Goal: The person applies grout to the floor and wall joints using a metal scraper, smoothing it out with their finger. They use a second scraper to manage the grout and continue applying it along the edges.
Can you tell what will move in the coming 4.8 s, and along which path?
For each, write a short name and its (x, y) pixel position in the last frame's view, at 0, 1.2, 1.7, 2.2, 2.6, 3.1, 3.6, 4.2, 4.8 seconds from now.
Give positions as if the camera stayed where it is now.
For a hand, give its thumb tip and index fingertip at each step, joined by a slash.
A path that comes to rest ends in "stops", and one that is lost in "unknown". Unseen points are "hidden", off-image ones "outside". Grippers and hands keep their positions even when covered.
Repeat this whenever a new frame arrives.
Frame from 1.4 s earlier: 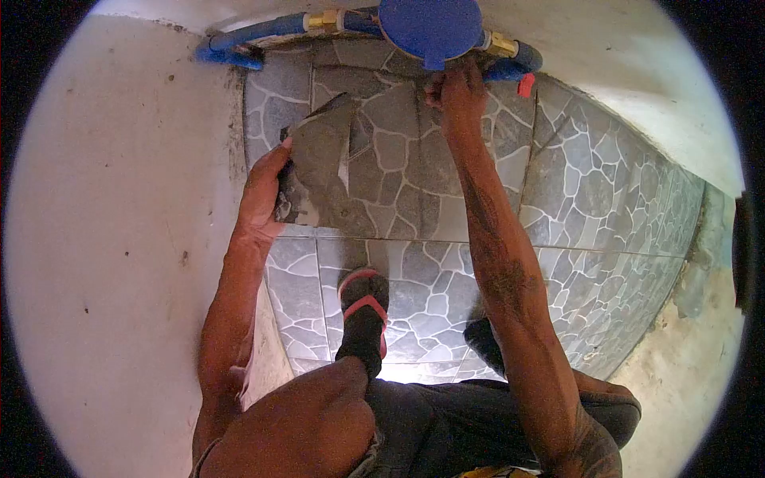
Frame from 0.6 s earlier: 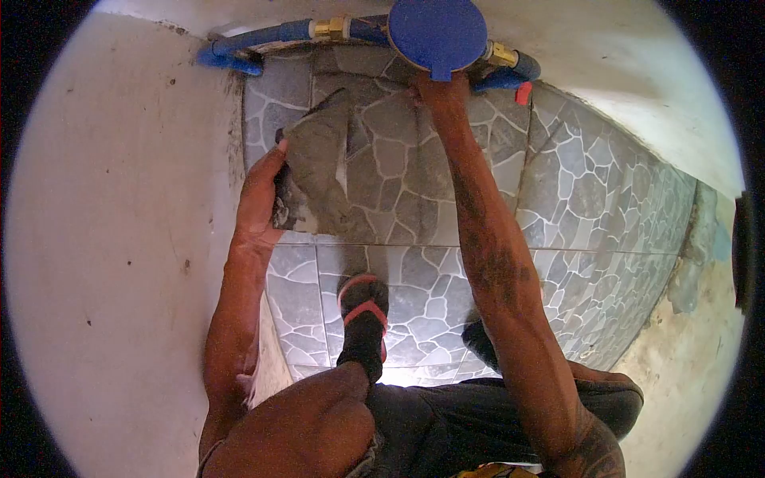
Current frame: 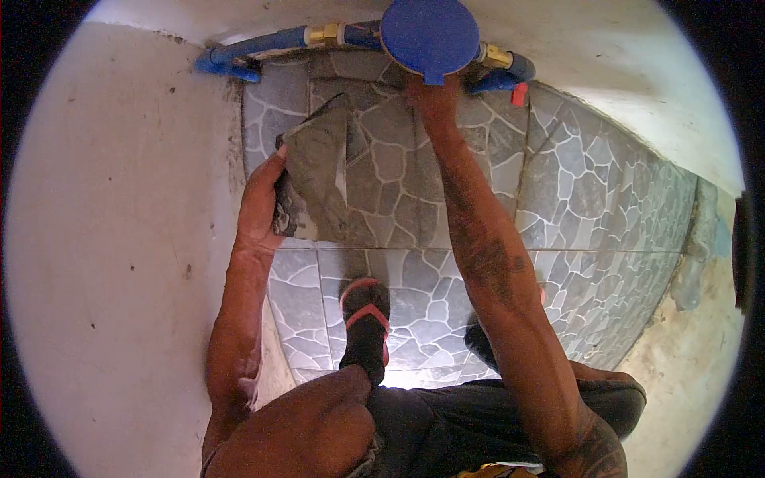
grout-covered metal scrapers: (313, 173) (300, 169) (293, 173) (304, 179) (303, 184) (293, 182) (279, 188) (319, 239) (350, 297)
left hand: (279, 150)/(304, 146) (264, 155)/(285, 148) (263, 157)/(282, 150) (269, 161)/(292, 153) (267, 166)/(289, 158) (259, 170)/(281, 159) (243, 186)/(263, 170) (279, 233)/(301, 228) (310, 301)/(329, 288)
right hand: (411, 68)/(418, 56) (369, 95)/(373, 81) (365, 78)/(374, 67) (421, 65)/(424, 72) (419, 73)/(431, 65) (355, 78)/(363, 62) (333, 99)/(335, 101) (432, 170)/(412, 154) (416, 278)/(367, 272)

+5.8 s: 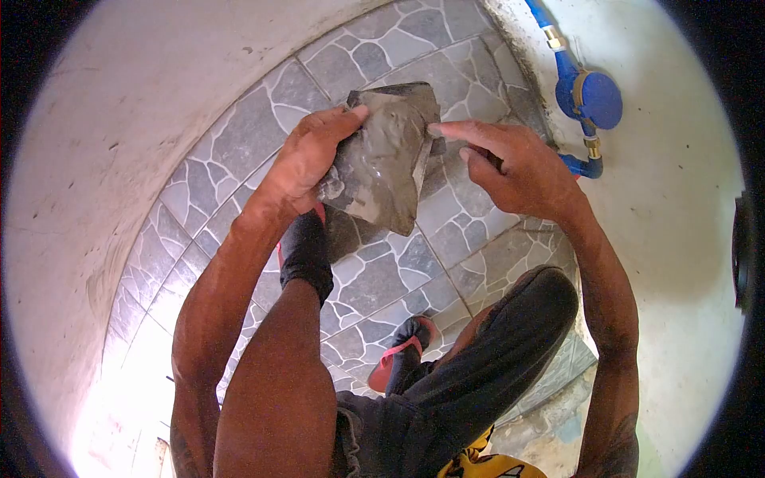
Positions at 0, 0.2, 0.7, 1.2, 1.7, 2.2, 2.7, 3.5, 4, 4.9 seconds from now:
grout-covered metal scrapers: (380, 155) (378, 156) (345, 167) (332, 175) (342, 178) (338, 176) (357, 175) (378, 149) (376, 143) (372, 149)
left hand: (363, 111)/(377, 124) (356, 113)/(370, 128) (318, 128)/(333, 145) (306, 138)/(325, 149) (317, 138)/(333, 155) (312, 136)/(328, 154) (332, 134)/(344, 153) (352, 108)/(372, 124) (341, 105)/(365, 121) (342, 120)/(363, 130)
right hand: (474, 154)/(442, 130) (474, 160)/(447, 148) (517, 113)/(513, 85) (521, 82)/(518, 60) (529, 106)/(529, 79) (517, 78)/(515, 55) (535, 130)/(534, 116) (478, 172)/(456, 154) (457, 197)/(429, 165) (460, 209)/(436, 195)

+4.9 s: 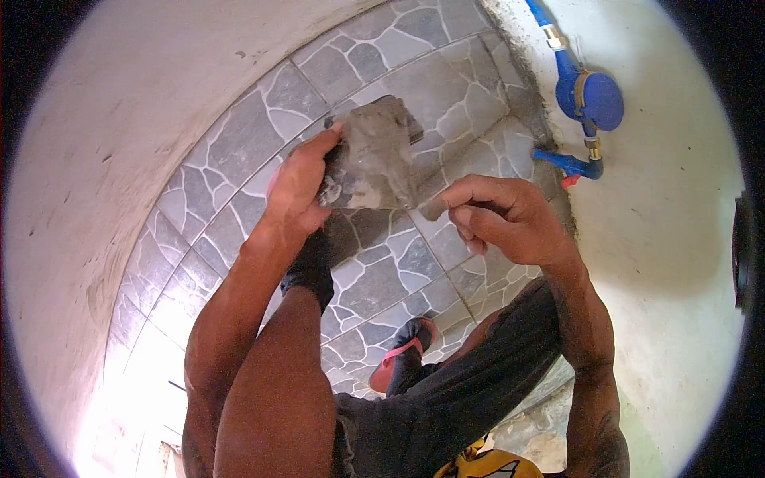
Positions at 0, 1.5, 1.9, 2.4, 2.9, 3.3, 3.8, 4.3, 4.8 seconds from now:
grout-covered metal scrapers: (371, 155) (334, 180) (336, 185) (336, 183) (351, 178) (369, 159) (381, 155) (374, 151) (386, 162)
left hand: (338, 126)/(361, 136) (301, 149)/(323, 155) (303, 152)/(324, 155) (305, 151)/(328, 156) (320, 143)/(340, 152) (336, 124)/(355, 135) (348, 116)/(372, 126) (337, 114)/(364, 128) (355, 124)/(377, 135)
right hand: (461, 217)/(437, 204) (509, 70)/(509, 50) (515, 85)/(514, 68) (504, 60)/(504, 40) (531, 125)/(525, 109) (499, 142)/(479, 131) (463, 170)/(437, 144) (462, 192)/(424, 152) (466, 195)/(431, 172)

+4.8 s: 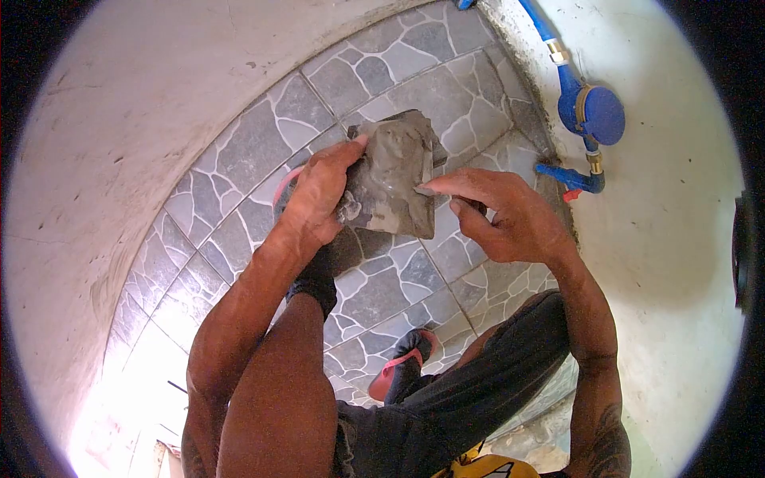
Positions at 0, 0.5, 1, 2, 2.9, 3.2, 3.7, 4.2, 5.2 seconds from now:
grout-covered metal scrapers: (390, 176) (382, 174) (351, 181) (315, 191) (332, 194) (324, 198) (348, 192) (333, 197) (360, 170)
left hand: (361, 137)/(382, 149) (352, 140)/(369, 153) (320, 149)/(339, 161) (283, 160)/(305, 168) (299, 162)/(321, 171) (291, 169)/(312, 175) (317, 156)/(334, 167) (304, 161)/(322, 171) (325, 137)/(344, 151)
right hand: (466, 210)/(433, 187) (471, 201)/(450, 194) (492, 66)/(490, 41) (488, 31)/(486, 20) (488, 31)/(486, 16) (480, 23)/(490, 20) (506, 80)/(513, 82) (480, 19)/(481, 14) (501, 128)/(491, 113)

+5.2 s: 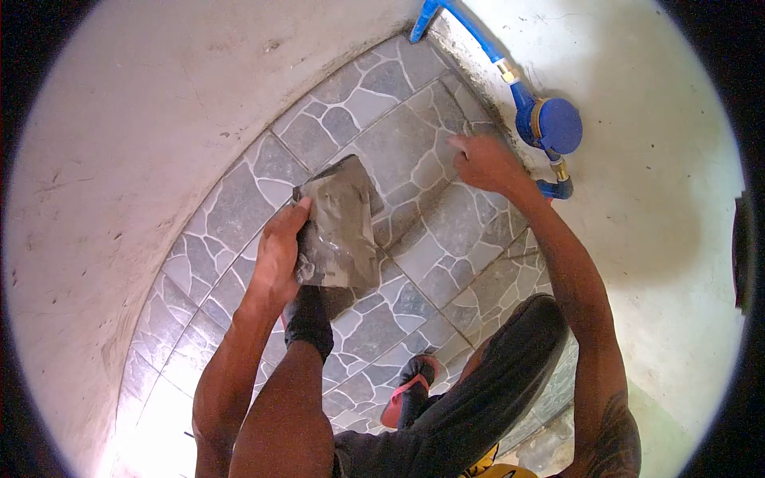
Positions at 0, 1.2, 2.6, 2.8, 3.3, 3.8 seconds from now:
grout-covered metal scrapers: (337, 225) (359, 223) (349, 224) (347, 221) (345, 219) (313, 239)
left hand: (301, 200)/(320, 208) (330, 190)/(351, 195) (318, 197)/(338, 203) (316, 196)/(336, 203) (314, 192)/(336, 196) (279, 214)/(300, 218)
right hand: (464, 157)/(453, 143) (433, 216)/(411, 187) (426, 255)/(399, 252) (424, 249)/(406, 250) (428, 225)/(410, 225) (439, 77)/(434, 48)

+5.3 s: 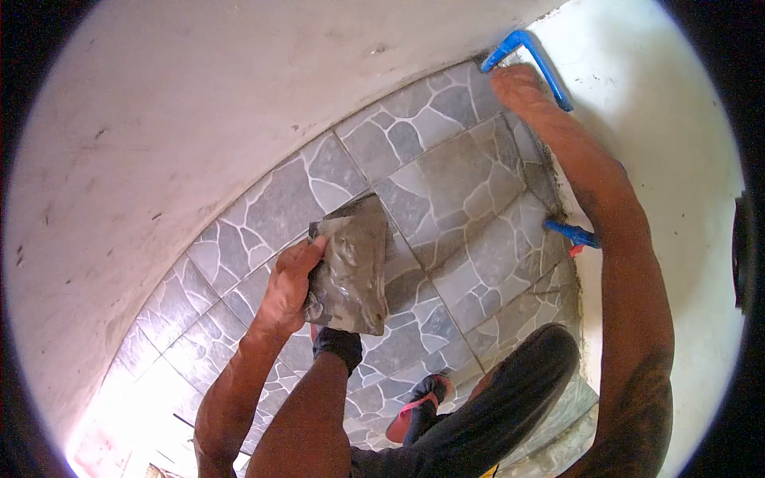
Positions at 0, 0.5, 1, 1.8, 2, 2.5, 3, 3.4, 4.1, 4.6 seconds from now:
grout-covered metal scrapers: (348, 265) (348, 265) (368, 241) (396, 217) (399, 217) (399, 221) (390, 225) (360, 247) (344, 258) (339, 261)
left hand: (318, 238)/(336, 247) (322, 235)/(339, 246) (342, 209)/(354, 224) (370, 184)/(388, 197) (371, 184)/(389, 195) (372, 191)/(394, 199) (365, 200)/(382, 207) (335, 218)/(353, 225) (315, 229)/(334, 235) (310, 232)/(324, 247)
right hand: (505, 81)/(509, 82) (503, 77)/(506, 79) (506, 126)/(504, 119) (478, 269)/(442, 242) (476, 270)/(439, 246) (479, 271)/(458, 263) (504, 182)/(492, 165) (507, 103)/(506, 73) (499, 79)/(502, 74) (499, 76)/(506, 80)

